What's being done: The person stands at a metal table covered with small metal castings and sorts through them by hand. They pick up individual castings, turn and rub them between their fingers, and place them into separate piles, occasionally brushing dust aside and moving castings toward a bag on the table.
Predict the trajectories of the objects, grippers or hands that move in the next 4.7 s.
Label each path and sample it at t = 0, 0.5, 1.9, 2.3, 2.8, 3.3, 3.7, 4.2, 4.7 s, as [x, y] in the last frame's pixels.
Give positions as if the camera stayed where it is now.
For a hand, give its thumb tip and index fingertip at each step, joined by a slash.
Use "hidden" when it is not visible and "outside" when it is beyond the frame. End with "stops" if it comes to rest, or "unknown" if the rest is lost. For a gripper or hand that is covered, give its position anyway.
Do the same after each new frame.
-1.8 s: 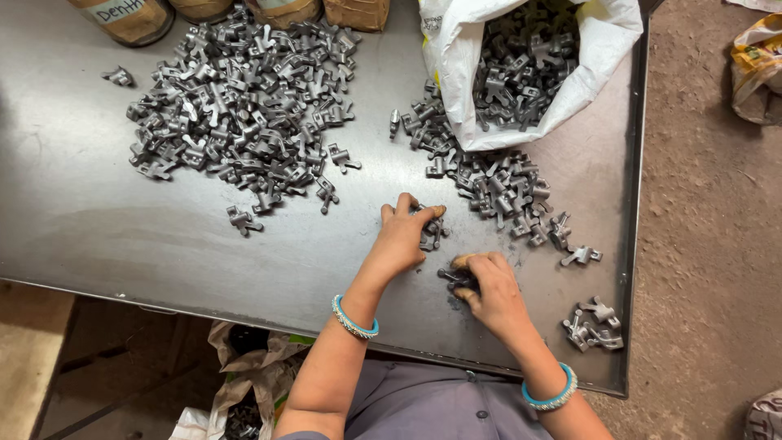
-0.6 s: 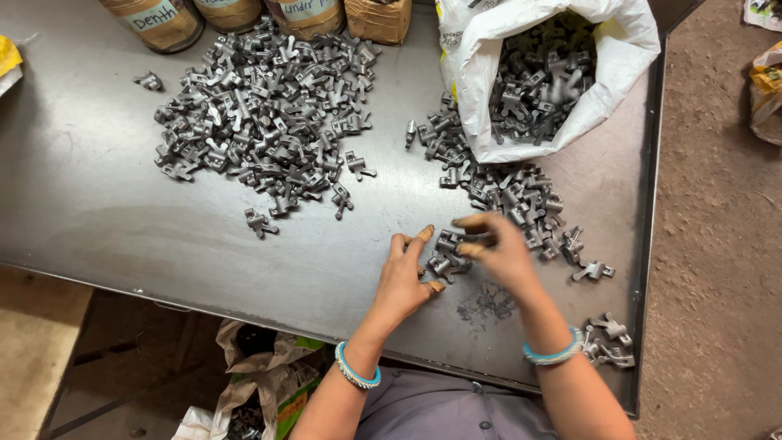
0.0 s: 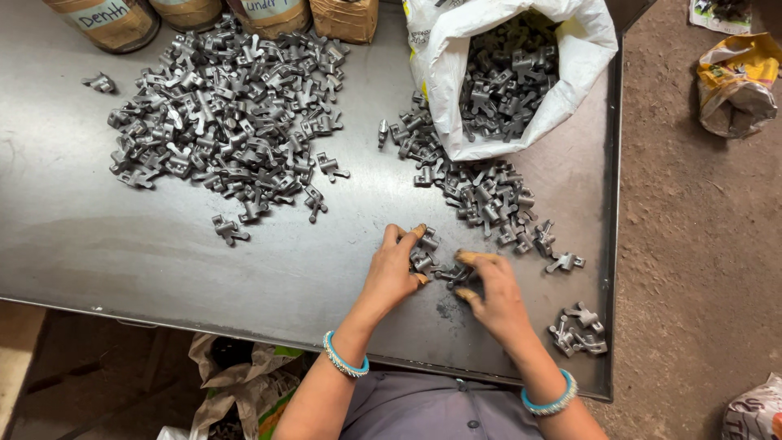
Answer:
small grey metal casting: [457, 275] [471, 286] [213, 302] [160, 378] hidden hidden hidden hidden hidden
small grey metal casting: [422, 260] [449, 273] [449, 275] [470, 268] [472, 273] [462, 269] [452, 268] hidden hidden
small grey metal casting: [428, 240] [449, 247] [449, 247] [449, 247] [449, 247] [449, 247] [449, 247] [449, 247] [464, 261]
left hand: [426, 278]/[423, 226] [427, 273]/[433, 248] [185, 313]/[174, 312] [124, 378]/[117, 385] [198, 287]/[185, 283] [440, 268]/[442, 264] [437, 265]/[434, 269] [407, 254]/[400, 242] [452, 270]/[450, 244]
right hand: [461, 289]/[468, 258] [473, 296]/[492, 275] [450, 286]/[449, 268] [471, 276]/[468, 270] [493, 282]/[503, 269] [481, 273]/[480, 263] [472, 272]/[471, 267] [448, 254]/[460, 224] [475, 269]/[474, 255]

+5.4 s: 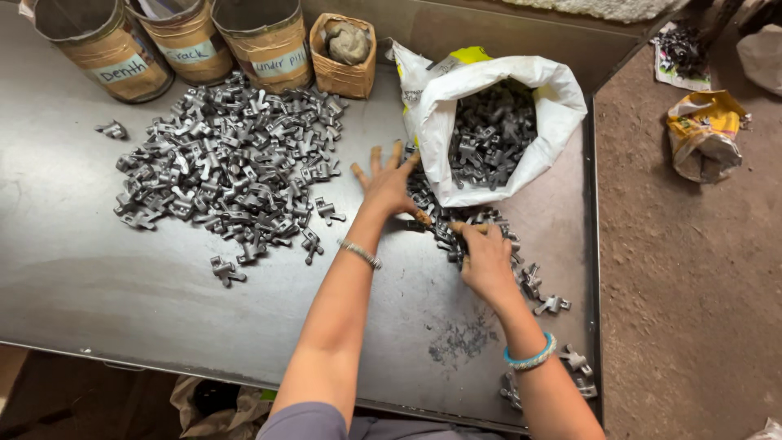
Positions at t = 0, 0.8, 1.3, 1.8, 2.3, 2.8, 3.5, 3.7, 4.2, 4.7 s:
small grey metal casting: hidden [430, 315] [450, 321] [445, 325] [446, 323] hidden hidden hidden hidden hidden
small grey metal casting: hidden [448, 282] [448, 282] [448, 282] [448, 282] [450, 284] [464, 310] [455, 312] hidden hidden
small grey metal casting: hidden hidden hidden hidden hidden hidden hidden hidden [443, 295] [458, 304]
left hand: [425, 224]/[420, 151] [422, 285]/[424, 227] [439, 327]/[438, 303] [432, 328]/[429, 317] [435, 327]/[432, 318] [436, 344]/[425, 306] [443, 308]/[445, 288] [439, 310]/[440, 294] [415, 296]/[417, 269] [428, 306]/[428, 289]
right hand: [467, 256]/[457, 224] [448, 320]/[446, 297] [462, 334]/[458, 314] [465, 325]/[451, 317] [460, 328]/[451, 317] [446, 302]/[450, 264] [477, 305]/[466, 302] [472, 306]/[456, 305] [434, 309]/[455, 272] [470, 316]/[470, 304]

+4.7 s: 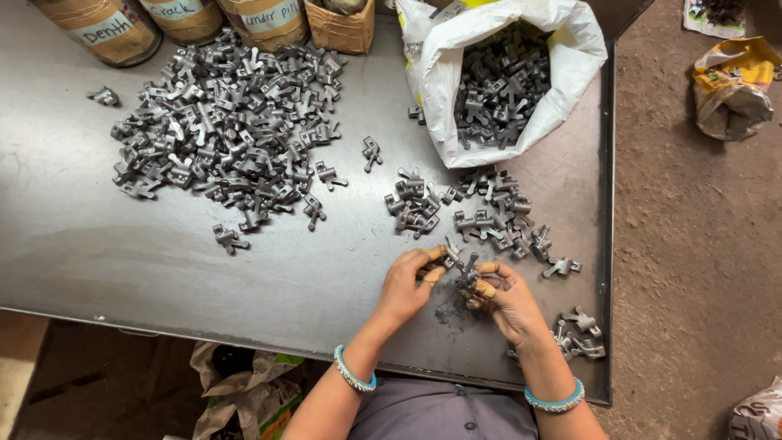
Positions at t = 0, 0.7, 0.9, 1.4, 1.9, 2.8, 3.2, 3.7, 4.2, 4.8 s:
small grey metal casting: hidden hidden hidden [460, 245] [472, 267] [468, 244] hidden hidden hidden hidden
small grey metal casting: hidden hidden hidden hidden hidden hidden [460, 229] [465, 274] [472, 266] [484, 219]
left hand: [435, 271]/[435, 254] [440, 279]/[442, 265] [442, 278]/[444, 266] [424, 248]/[426, 210] [428, 257]/[432, 222] [434, 278]/[423, 256] [434, 267]/[402, 215] [438, 263]/[419, 217] [453, 279]/[453, 256] [444, 265]/[428, 244]
right hand: [478, 280]/[478, 269] [493, 271]/[470, 273] [475, 278]/[468, 266] [437, 255]/[468, 230] [475, 278]/[484, 257] [478, 240]/[481, 219] [459, 242]/[460, 217] [463, 279]/[460, 266] [495, 269]/[492, 254] [492, 219]/[498, 208]

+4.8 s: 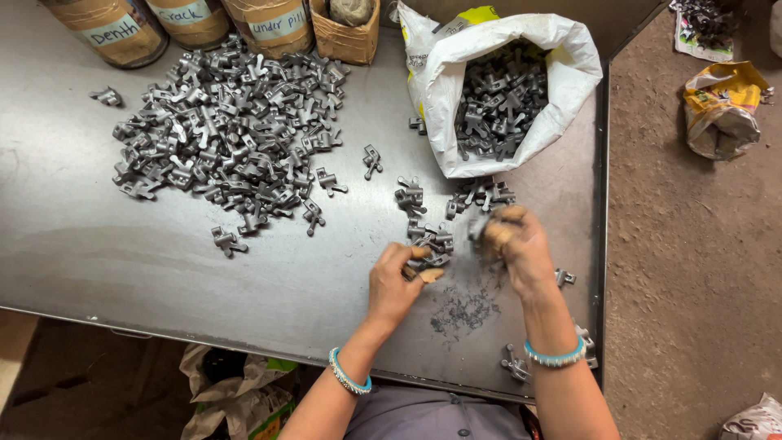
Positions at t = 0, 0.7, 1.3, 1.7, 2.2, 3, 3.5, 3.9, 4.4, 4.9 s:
small grey metal casting: hidden [479, 264] [460, 273] [451, 260] hidden hidden hidden hidden hidden hidden
small grey metal casting: hidden hidden [443, 237] [443, 237] [443, 237] [450, 239] [462, 270] [445, 282] hidden hidden
small grey metal casting: hidden hidden hidden hidden hidden hidden hidden hidden [408, 269] [462, 273]
left hand: [440, 273]/[425, 252] [435, 278]/[418, 225] [445, 281]/[441, 272] [437, 278]/[429, 268] [432, 274]/[434, 260] [417, 268]/[409, 256] [443, 280]/[444, 253] [427, 273]/[428, 263] [400, 255]/[396, 240] [444, 285]/[446, 263]
right hand: [488, 229]/[494, 219] [486, 278]/[493, 261] [483, 277]/[471, 265] [471, 254]/[478, 251] [466, 290]/[473, 266] [449, 249]/[453, 226] [475, 284]/[475, 265] [459, 298]/[457, 278] [431, 284]/[416, 268] [481, 273]/[487, 259]

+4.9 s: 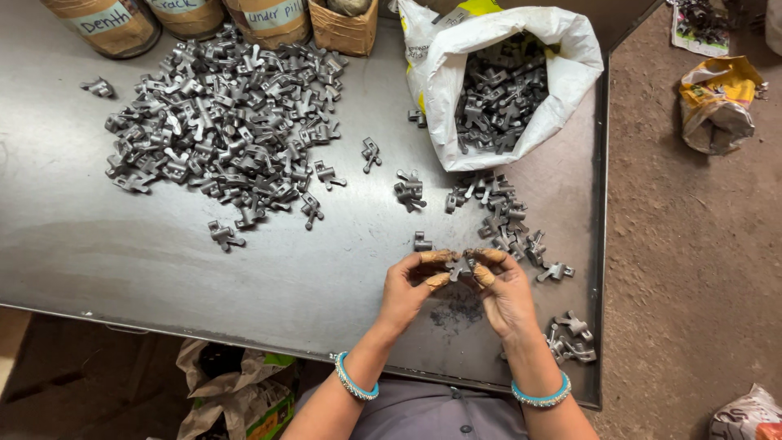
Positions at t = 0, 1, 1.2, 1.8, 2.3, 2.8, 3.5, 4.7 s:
small grey metal casting: hidden [437, 281] [438, 282] [467, 280] hidden hidden hidden hidden
small grey metal casting: [422, 242] [422, 242] [422, 242] [422, 242] [432, 276] [458, 283] [464, 281] [188, 300]
small grey metal casting: hidden hidden hidden [416, 228] [422, 243] stops
small grey metal casting: hidden hidden hidden [432, 210] [430, 227] stops
left hand: [443, 279]/[445, 257] [417, 230]/[400, 187] [429, 211]/[409, 167] [429, 236]/[419, 207] [390, 249]/[392, 225] [431, 280]/[436, 248] [441, 276]/[443, 258] [177, 303]/[163, 309]
right hand: [480, 267]/[485, 253] [444, 289]/[445, 246] [438, 294]/[443, 268] [481, 280]/[473, 271] [442, 282]/[426, 254] [459, 297]/[473, 265] [465, 293]/[474, 273] [421, 269]/[425, 239]

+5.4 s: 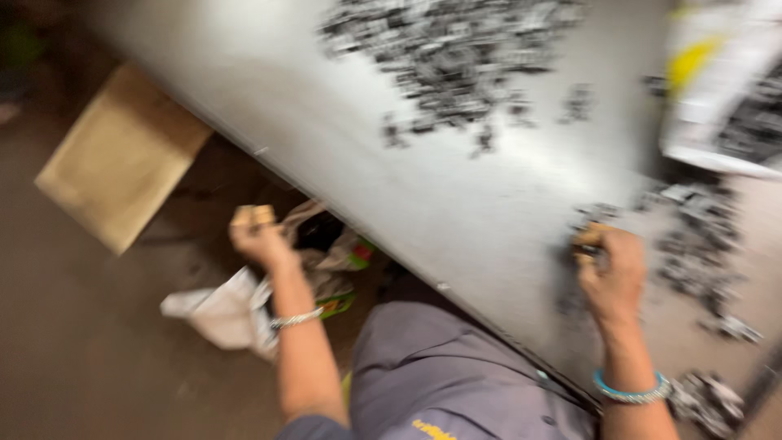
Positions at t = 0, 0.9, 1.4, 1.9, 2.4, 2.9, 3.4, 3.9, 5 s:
small grey metal casting: [589, 248] [578, 264] [566, 264] [559, 267] [561, 267] [395, 214] [261, 239] hidden hidden
small grey metal casting: [595, 214] [595, 214] [595, 214] [595, 214] [595, 214] [595, 214] [588, 231] [600, 255] [633, 216]
left hand: [257, 198]/[240, 195] [561, 266]/[560, 248] [547, 261]/[553, 248] [543, 261]/[551, 242] [542, 260]/[551, 245] [388, 219]/[384, 207] [257, 225]/[246, 227] [279, 159]/[263, 153] [411, 30]/outside
right hand: [586, 255]/[586, 243] [605, 274]/[607, 255] [583, 277]/[592, 263] [573, 293]/[605, 268] [572, 290]/[598, 268] [569, 234]/[592, 206] [580, 231]/[601, 222] [625, 244]/[608, 246] [656, 216]/[637, 219]

